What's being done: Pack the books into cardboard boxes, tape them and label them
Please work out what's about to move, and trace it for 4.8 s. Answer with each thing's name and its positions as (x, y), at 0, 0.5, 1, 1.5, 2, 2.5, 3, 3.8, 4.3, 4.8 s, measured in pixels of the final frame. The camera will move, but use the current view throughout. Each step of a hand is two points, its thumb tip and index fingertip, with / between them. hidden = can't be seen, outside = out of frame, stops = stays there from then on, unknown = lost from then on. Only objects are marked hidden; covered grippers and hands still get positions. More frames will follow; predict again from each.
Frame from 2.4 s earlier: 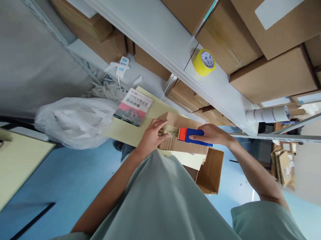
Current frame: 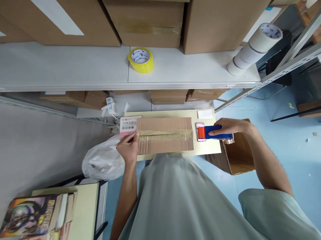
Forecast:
small cardboard box with white labels: (165, 135) (165, 136) (165, 136) (166, 137) (166, 137) (166, 137) (166, 135) (166, 119) (169, 131) (165, 128)
orange and blue tape dispenser: (213, 133) (214, 135) (205, 136) (204, 119) (180, 67) stops
left hand: (137, 133)/(137, 133) (137, 133)/(137, 132) (137, 134)/(137, 134) (137, 128)/(135, 124) (170, 91)/(166, 79) (131, 133)/(128, 127) (154, 135)/(141, 136) (142, 143)/(142, 139) (147, 147)/(148, 141) (144, 134)/(141, 127)
right hand: (208, 136)/(219, 137) (212, 138)/(215, 137) (201, 139)/(208, 135) (203, 122)/(209, 122) (185, 74)/(187, 65) (194, 115)/(199, 108) (178, 133)/(191, 128) (193, 133)/(195, 130) (194, 140)/(193, 140) (189, 132)/(187, 129)

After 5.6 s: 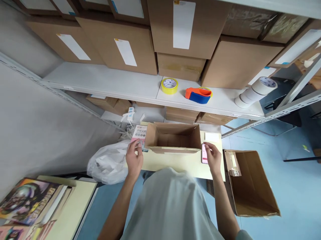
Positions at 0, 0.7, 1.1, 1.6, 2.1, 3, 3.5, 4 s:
small cardboard box with white labels: (174, 138) (174, 146) (175, 141) (173, 138) (166, 137) (161, 136) (196, 132) (196, 132)
white and pink book: (139, 137) (139, 137) (139, 137) (139, 137) (138, 136) (121, 125) (150, 122) (186, 125)
left hand: (141, 145)/(142, 141) (158, 160)/(156, 150) (159, 159)/(158, 147) (159, 154)/(156, 141) (135, 138)/(133, 137) (115, 129)/(110, 128) (137, 126)/(131, 121) (171, 133)/(166, 130)
right hand: (205, 146)/(203, 144) (200, 144)/(200, 140) (194, 125)/(194, 128) (193, 124)/(195, 129) (183, 143)/(187, 145) (180, 144)/(183, 146) (181, 133)/(178, 128) (194, 131)/(190, 133)

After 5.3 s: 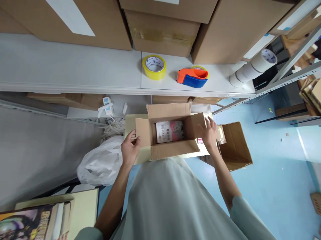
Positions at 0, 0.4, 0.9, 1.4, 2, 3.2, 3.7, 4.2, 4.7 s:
small cardboard box with white labels: (171, 132) (167, 131) (166, 131) (167, 126) (166, 126) (167, 136) stops
left hand: (140, 137)/(136, 130) (142, 135)/(140, 127) (161, 160)/(160, 140) (152, 132)/(139, 115) (153, 118)/(139, 109) (155, 136)/(150, 129) (153, 136)/(150, 130) (149, 124)/(151, 121) (147, 110)/(151, 109)
right hand: (199, 124)/(200, 119) (192, 132)/(190, 129) (181, 159)/(176, 139) (184, 127)/(189, 116) (184, 114)/(191, 107) (178, 135)/(185, 130) (184, 134)/(185, 129) (191, 113)/(194, 106) (187, 86)/(192, 77)

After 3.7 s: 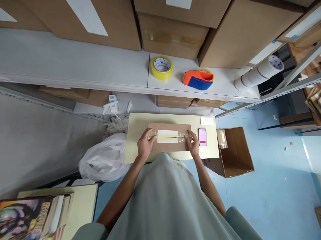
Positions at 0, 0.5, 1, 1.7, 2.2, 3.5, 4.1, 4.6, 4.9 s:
orange and blue tape dispenser: (198, 79) (198, 79) (195, 79) (170, 133) (160, 150) (140, 142) (144, 142) (179, 140) (183, 138)
left hand: (155, 135)/(152, 129) (152, 122)/(155, 119) (153, 107)/(156, 107) (142, 139)/(142, 127) (138, 148)/(143, 150) (150, 134)/(152, 136) (154, 142)/(154, 131) stops
right hand: (186, 135)/(187, 130) (194, 114)/(198, 107) (191, 87)/(198, 79) (169, 143)/(171, 134) (158, 162)/(165, 149) (134, 144)/(155, 145) (137, 144)/(160, 145) (173, 141)/(189, 144) (178, 139)/(188, 137)

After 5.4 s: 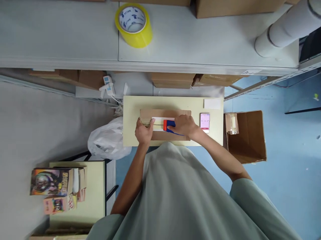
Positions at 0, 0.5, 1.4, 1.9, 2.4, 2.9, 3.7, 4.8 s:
small cardboard box with white labels: (165, 125) (165, 125) (166, 124) (169, 124) (159, 118) (159, 120) (155, 122) (157, 128)
orange and blue tape dispenser: (173, 127) (218, 128) (202, 128) (205, 124) (191, 124) (187, 140) (195, 138) (182, 142)
left hand: (153, 119)/(142, 118) (151, 118)/(143, 118) (152, 118)/(144, 118) (148, 121)/(149, 122) (133, 130)/(137, 124) (138, 139)/(139, 131) (185, 116)/(181, 106) (182, 128)/(184, 121)
right hand: (168, 127)/(176, 125) (211, 130)/(225, 134) (199, 129)/(203, 131) (202, 122)/(205, 128) (189, 125)/(190, 126) (185, 140)/(185, 141) (193, 143)/(196, 138) (181, 148)/(181, 142)

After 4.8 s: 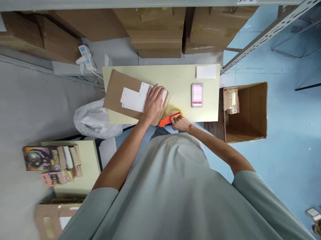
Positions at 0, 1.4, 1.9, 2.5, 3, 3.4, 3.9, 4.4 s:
small cardboard box with white labels: (135, 98) (139, 101) (134, 91) (138, 89) (141, 93) (146, 96) (145, 96) (148, 94)
orange and blue tape dispenser: (171, 118) (178, 100) (162, 113) (150, 116) (184, 95) (183, 94) (176, 112) (178, 114)
left hand: (164, 96)/(167, 89) (160, 109)/(167, 106) (150, 77)/(145, 65) (160, 87)/(164, 83) (162, 93)/(166, 89) (164, 92)/(165, 87) (167, 91)/(162, 81) (170, 105)/(170, 96)
right hand: (170, 124)/(170, 118) (178, 106)/(179, 102) (166, 117)/(162, 116) (151, 119)/(147, 120) (186, 100)/(184, 99) (186, 98)/(182, 98) (179, 114)/(175, 113) (183, 118)/(179, 116)

